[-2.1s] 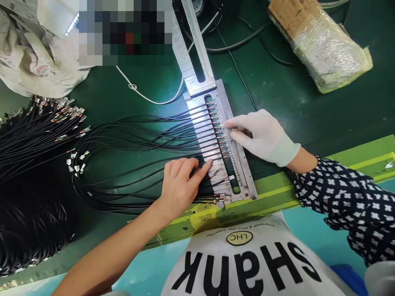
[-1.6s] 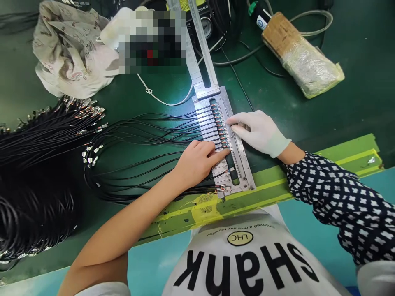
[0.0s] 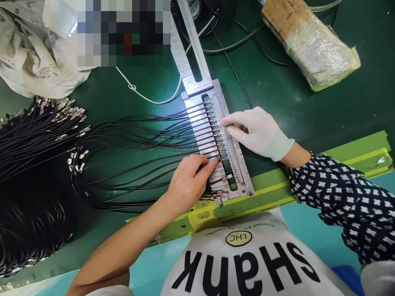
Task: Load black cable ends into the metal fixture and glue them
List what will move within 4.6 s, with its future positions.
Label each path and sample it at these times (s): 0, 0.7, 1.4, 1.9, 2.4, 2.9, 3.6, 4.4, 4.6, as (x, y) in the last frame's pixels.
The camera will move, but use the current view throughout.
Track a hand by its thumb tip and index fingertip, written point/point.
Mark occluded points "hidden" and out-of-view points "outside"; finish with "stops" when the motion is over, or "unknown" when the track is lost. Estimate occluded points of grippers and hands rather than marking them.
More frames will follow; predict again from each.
black cable with metal plug: hidden hidden hidden hidden hidden (132, 207) (134, 201) (137, 196) (136, 197)
left hand: (209, 168)/(217, 161) (203, 176)/(215, 165) (200, 179)/(207, 175) (203, 174)/(212, 168) (203, 177)/(212, 167) (202, 186)/(208, 175) (206, 183)/(217, 175) (209, 181)/(219, 173) (206, 182)/(217, 171)

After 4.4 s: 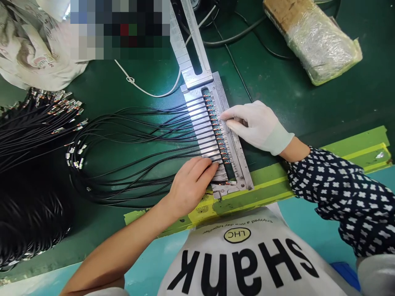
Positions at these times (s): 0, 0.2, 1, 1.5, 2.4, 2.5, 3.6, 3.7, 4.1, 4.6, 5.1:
black cable with metal plug: (135, 187) (134, 189) (130, 196) (133, 191) (128, 197) (129, 197) (133, 198) (134, 198) (121, 207) (93, 239) (98, 233)
left hand: (208, 174)/(218, 167) (204, 176)/(216, 165) (200, 182)/(213, 174) (205, 179)/(216, 171) (199, 188)/(214, 177) (200, 188)/(214, 176) (204, 186)/(216, 177) (205, 186)/(216, 177) (187, 192)/(201, 182) (175, 203)/(190, 196) (178, 201)/(190, 195)
right hand: (230, 121)/(221, 119) (229, 121)/(221, 120) (230, 122)/(222, 120) (230, 121)/(221, 120) (231, 123)/(221, 120) (231, 122)/(221, 120) (231, 121)/(221, 120) (230, 121)/(222, 121) (232, 146)/(229, 151) (220, 189)/(221, 190) (220, 188)/(219, 188)

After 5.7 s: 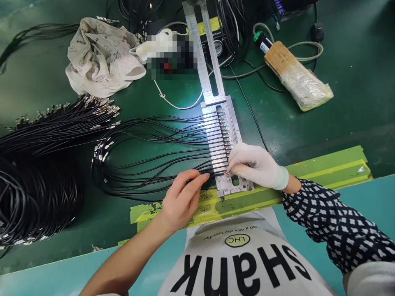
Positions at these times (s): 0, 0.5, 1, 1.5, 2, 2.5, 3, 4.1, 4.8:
black cable with metal plug: (143, 188) (148, 186) (150, 184) (145, 187) hidden hidden hidden hidden hidden
black cable with metal plug: hidden (146, 196) (146, 196) (143, 198) (132, 191) (151, 189) (151, 190) (140, 195) hidden
left hand: (196, 184)/(207, 177) (206, 183)/(219, 175) (209, 183)/(219, 176) (202, 193)/(210, 184) (201, 196)/(209, 187) (209, 188)/(221, 180) (209, 183)/(222, 178) (223, 196)/(226, 192) (216, 191)/(221, 187)
right hand: (229, 170)/(230, 176) (244, 145)/(240, 148) (243, 145)/(240, 148) (244, 145)/(240, 151) (243, 145)/(240, 151) (242, 145)/(240, 151) (242, 145)/(240, 151) (231, 132)/(228, 117) unknown

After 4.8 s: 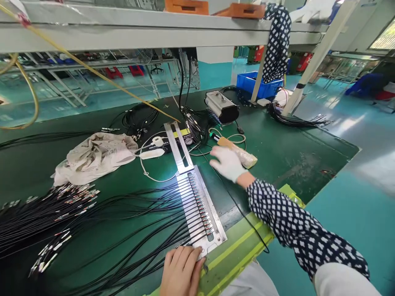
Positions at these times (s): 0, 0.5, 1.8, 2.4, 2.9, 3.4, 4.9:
glue syringe with black tip and hose: (217, 138) (250, 121) (293, 159) (261, 121) (226, 166) (226, 177) (226, 176)
tape-wrapped cardboard sleeve: (238, 153) (250, 164) (216, 150) (217, 140) stops
left hand: (198, 258)/(202, 251) (200, 262)/(196, 240) (220, 166)/(208, 145) (179, 176)/(176, 175) (179, 181)/(178, 180) stops

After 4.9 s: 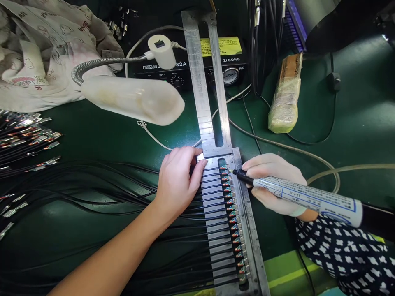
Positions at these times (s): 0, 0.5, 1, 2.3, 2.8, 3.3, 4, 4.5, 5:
glue syringe with black tip and hose: (309, 198) (305, 195) (306, 195) (306, 194) (307, 194) (310, 202) (313, 202) (309, 200) (329, 221)
right hand: (250, 188)/(249, 177) (248, 184)/(246, 173) (248, 184)/(247, 173) (250, 185)/(248, 174) (250, 183)/(248, 173) (251, 195)/(250, 181) (253, 195)/(251, 183) (251, 193)/(250, 180) (259, 206)/(259, 191)

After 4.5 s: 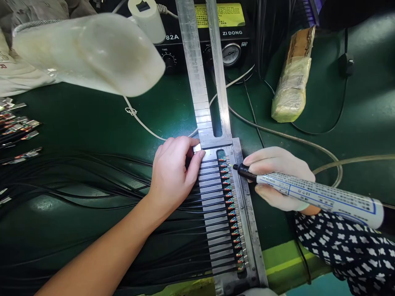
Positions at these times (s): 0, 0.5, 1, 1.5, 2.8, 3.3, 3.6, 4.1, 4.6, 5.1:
glue syringe with black tip and hose: (320, 196) (343, 220) (322, 208) (327, 210) (323, 210) (329, 224) (328, 224) (331, 225) (328, 222) (333, 229)
right hand: (253, 188)/(251, 173) (261, 201)/(262, 185) (254, 195)/(253, 181) (255, 199)/(255, 184) (257, 197)/(256, 182) (255, 208)/(256, 192) (256, 207)/(256, 192) (257, 209)/(257, 194) (256, 206)/(257, 192) (259, 211)/(260, 195)

